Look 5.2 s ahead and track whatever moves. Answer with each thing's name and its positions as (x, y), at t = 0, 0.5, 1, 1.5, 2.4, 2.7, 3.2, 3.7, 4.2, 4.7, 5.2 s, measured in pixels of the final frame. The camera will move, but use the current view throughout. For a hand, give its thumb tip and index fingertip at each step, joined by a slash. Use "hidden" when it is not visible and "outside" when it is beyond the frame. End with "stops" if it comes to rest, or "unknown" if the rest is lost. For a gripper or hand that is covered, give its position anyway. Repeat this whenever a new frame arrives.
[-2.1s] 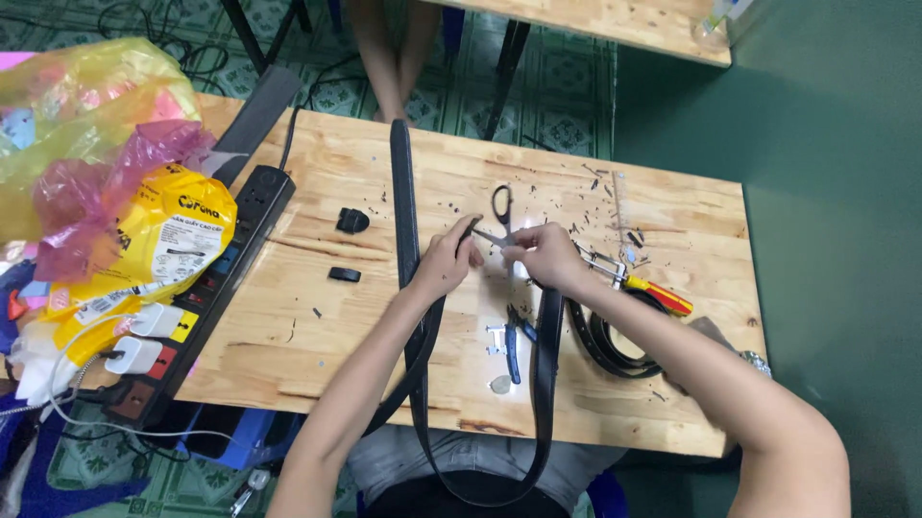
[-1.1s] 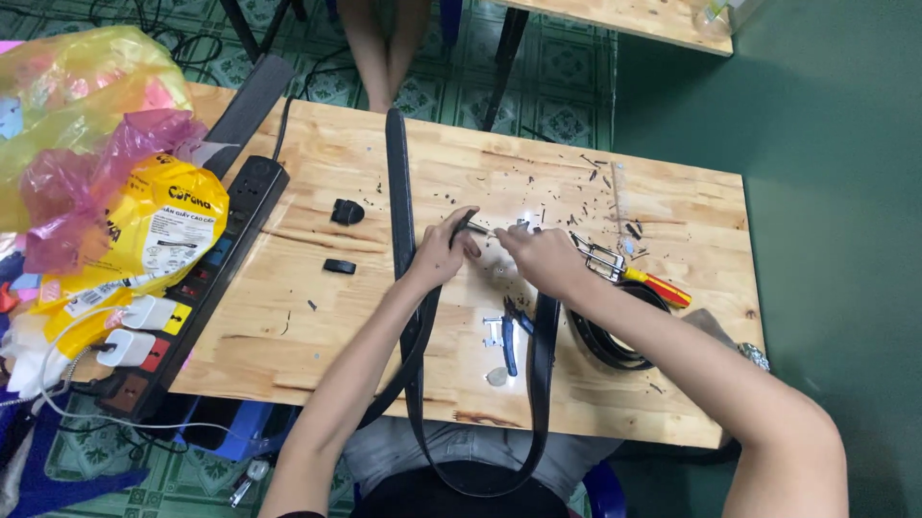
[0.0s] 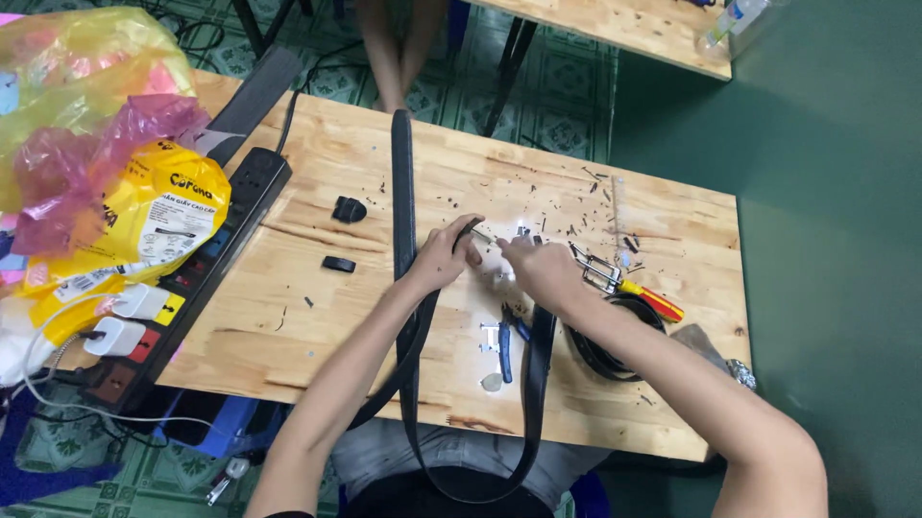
black leather belt strap: (421, 327) (422, 325) (423, 323) (426, 331) (452, 331) (450, 333) (451, 333) (447, 332) (440, 331) stops
black-handled scissors: (501, 243) (503, 253) (539, 256) (536, 271) (536, 272) (534, 272) (532, 273) (536, 270) (528, 277) stops
left hand: (475, 251)/(486, 225) (474, 238)/(486, 221) (473, 228)/(471, 227) (489, 241)/(491, 242) (516, 256)/(509, 230) (510, 253)/(504, 229) (507, 252)/(500, 227) (494, 236)/(506, 233) (488, 234)/(497, 231) stops
right hand: (514, 258)/(499, 246) (519, 266)/(509, 257) (526, 271)/(531, 259) (532, 276)/(535, 265) (532, 275)/(536, 265) (531, 275)/(535, 267) (528, 277)/(531, 267) (532, 283)/(534, 268) (528, 286)/(530, 278) stops

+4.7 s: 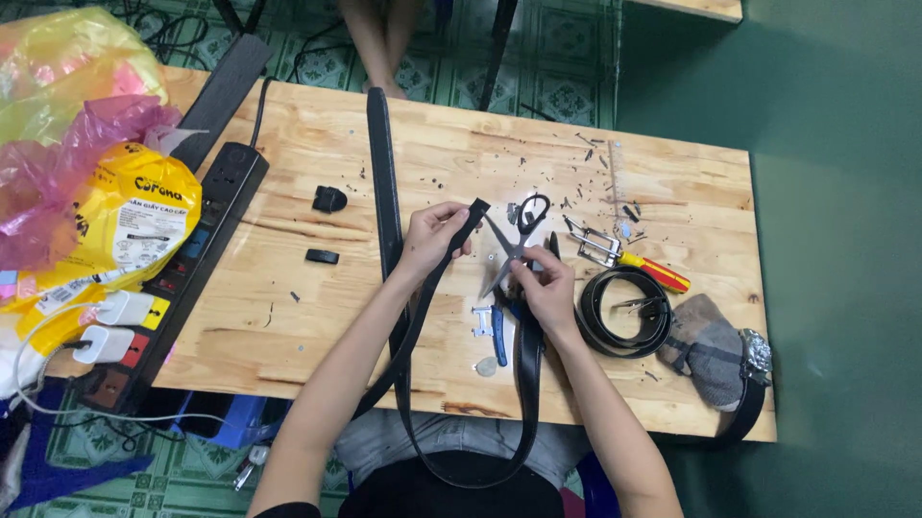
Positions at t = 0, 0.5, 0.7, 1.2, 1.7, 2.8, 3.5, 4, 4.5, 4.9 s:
black leather belt strap: (418, 315) (417, 316) (417, 315) (420, 318) (420, 320) (420, 319) (420, 316) (420, 320) (429, 325) (435, 325)
black-handled scissors: (514, 252) (509, 257) (517, 254) (519, 250) (521, 249) (519, 251) (518, 248) (541, 231) (527, 231) (509, 233)
left hand: (468, 212)/(477, 211) (469, 213)/(478, 214) (468, 211)/(478, 213) (468, 220)/(476, 230) (470, 222)/(481, 231) (473, 223)/(479, 230) (473, 226)/(478, 227) (472, 226)/(481, 232) (498, 246)/(506, 231) (502, 244)/(504, 231)
right hand: (512, 263)/(513, 254) (510, 266)/(512, 256) (517, 262)/(516, 252) (518, 262)/(519, 251) (523, 258)/(524, 247) (520, 259)/(523, 248) (519, 265)/(520, 247) (530, 255)/(538, 231) (527, 257)/(532, 242) (512, 259)/(526, 260)

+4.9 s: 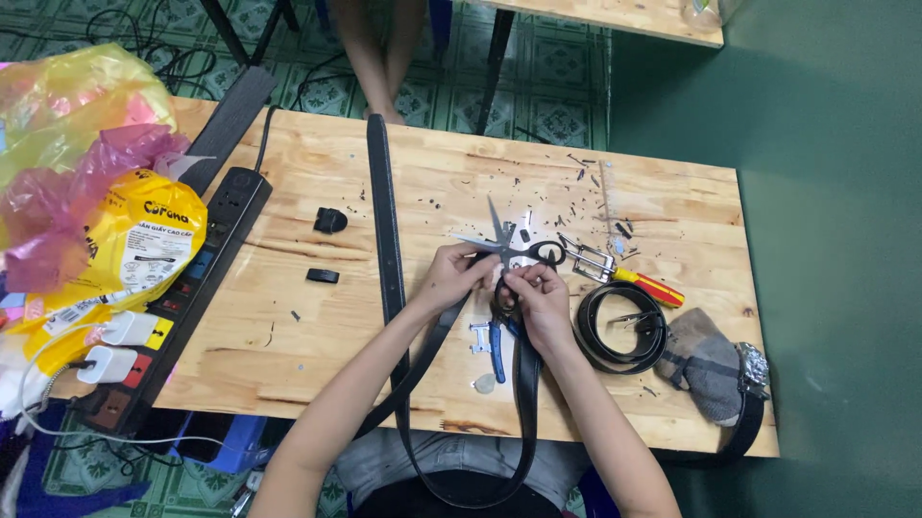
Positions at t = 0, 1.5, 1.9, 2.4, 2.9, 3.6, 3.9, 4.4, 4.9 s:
black leather belt strap: (434, 341) (422, 331) (424, 329) (425, 329) (408, 325) (403, 321) stops
black-handled scissors: (506, 250) (473, 235) (473, 234) (488, 239) (507, 230) (492, 245) (494, 244) (491, 258) (489, 258)
left hand: (498, 261)/(501, 248) (467, 234)/(472, 243) (466, 233)/(472, 236) (472, 249)/(483, 234) (462, 236)/(460, 223) (459, 234)/(462, 223) (441, 224)/(450, 219) stops
right hand: (509, 275)/(522, 276) (616, 485)/(549, 516) (494, 263)/(511, 243) (497, 268)/(518, 257) (514, 261)/(529, 260) (508, 273)/(522, 266) (509, 274)/(526, 265) (503, 285)/(522, 281) (505, 283)/(523, 285)

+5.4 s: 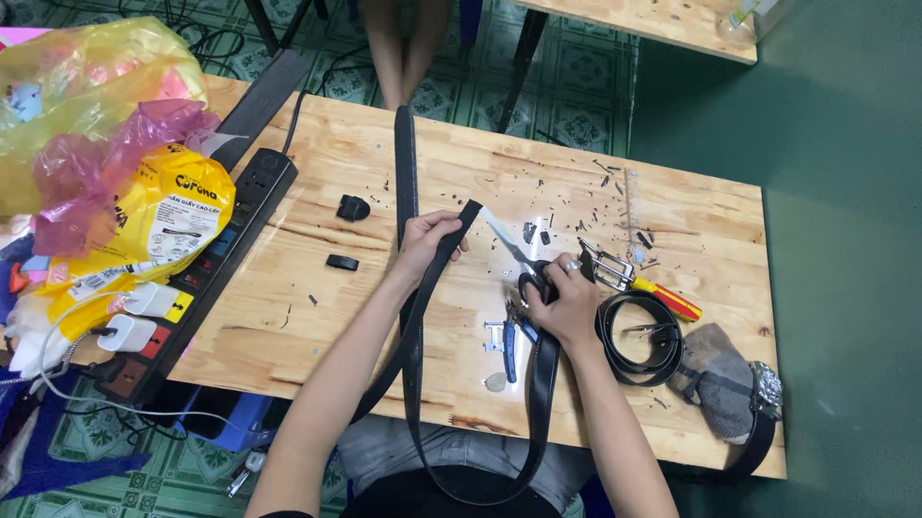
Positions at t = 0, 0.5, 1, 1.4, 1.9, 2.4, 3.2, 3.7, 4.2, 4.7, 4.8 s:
black-handled scissors: (519, 255) (511, 264) (514, 262) (513, 261) (527, 251) (514, 263) (535, 245) (516, 253) (511, 252) (519, 251) (518, 249)
right hand: (528, 281)/(546, 284) (520, 284)/(541, 287) (522, 284)/(541, 281) (524, 284)/(541, 286) (531, 278)/(547, 283) (523, 283)/(540, 283) (535, 274)/(556, 268) (520, 285)/(547, 272) (521, 287)/(544, 273) (527, 285)/(550, 261) (527, 286)/(551, 260)

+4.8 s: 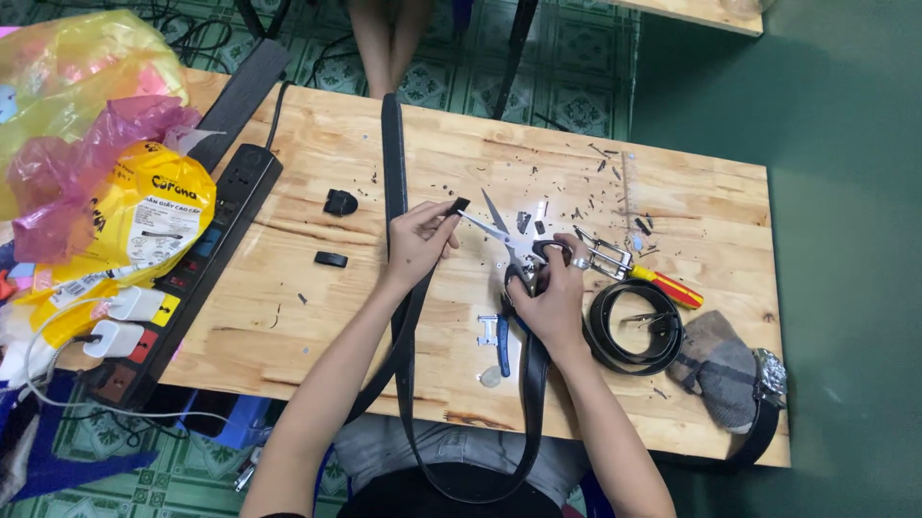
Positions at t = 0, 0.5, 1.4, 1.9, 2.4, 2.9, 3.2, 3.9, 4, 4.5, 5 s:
black leather belt strap: (411, 312) (418, 310) (424, 327) stops
black-handled scissors: (509, 240) (527, 234) (485, 257) (485, 262) (485, 262) (481, 258) (489, 258) (503, 239) (506, 241) (521, 249) (543, 257)
left hand: (457, 218)/(459, 201) (455, 215)/(452, 199) (476, 244)/(473, 251) (480, 248)/(476, 255) (482, 250)/(483, 248) (478, 241)/(477, 244) (487, 251)/(485, 239) (491, 283)/(496, 226) (484, 281)/(494, 229) (495, 286)/(505, 242) (481, 242)/(501, 232)
right hand: (518, 279)/(542, 251) (520, 276)/(560, 255) (487, 289)/(511, 291) (479, 299)/(507, 306) (475, 305)/(501, 313) (476, 314)/(496, 311) (488, 296)/(507, 310) (518, 271)/(530, 290) (526, 268)/(535, 281) (546, 263)/(562, 250) (543, 263)/(540, 260)

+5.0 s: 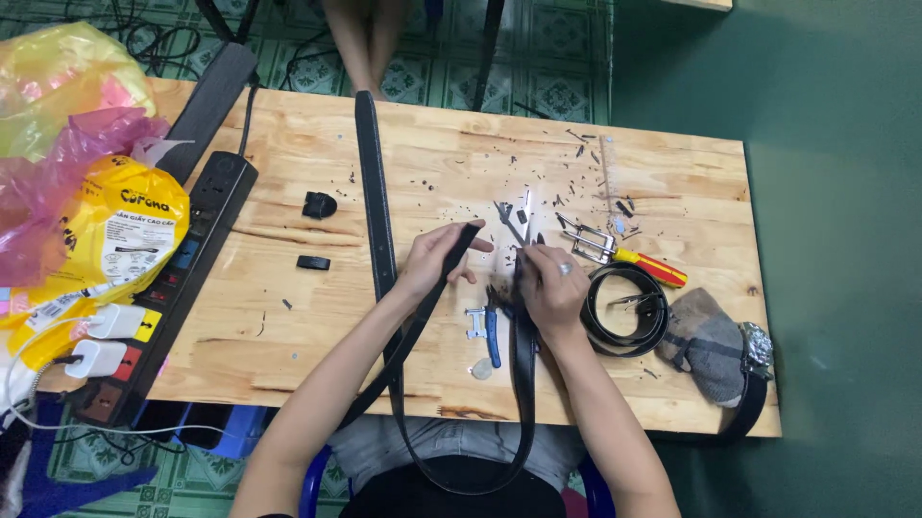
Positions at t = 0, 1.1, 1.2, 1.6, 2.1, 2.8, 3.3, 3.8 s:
black-handled scissors: (524, 246) (509, 261) (511, 259) (507, 272) (510, 268) (509, 265) (512, 262) (508, 255)
right hand: (524, 253)/(521, 250) (503, 259)/(508, 258) (504, 259)/(508, 258) (498, 262)/(498, 262) (502, 260)/(506, 264) (500, 260)/(512, 259) (502, 257)/(514, 257) (518, 250)/(527, 239)

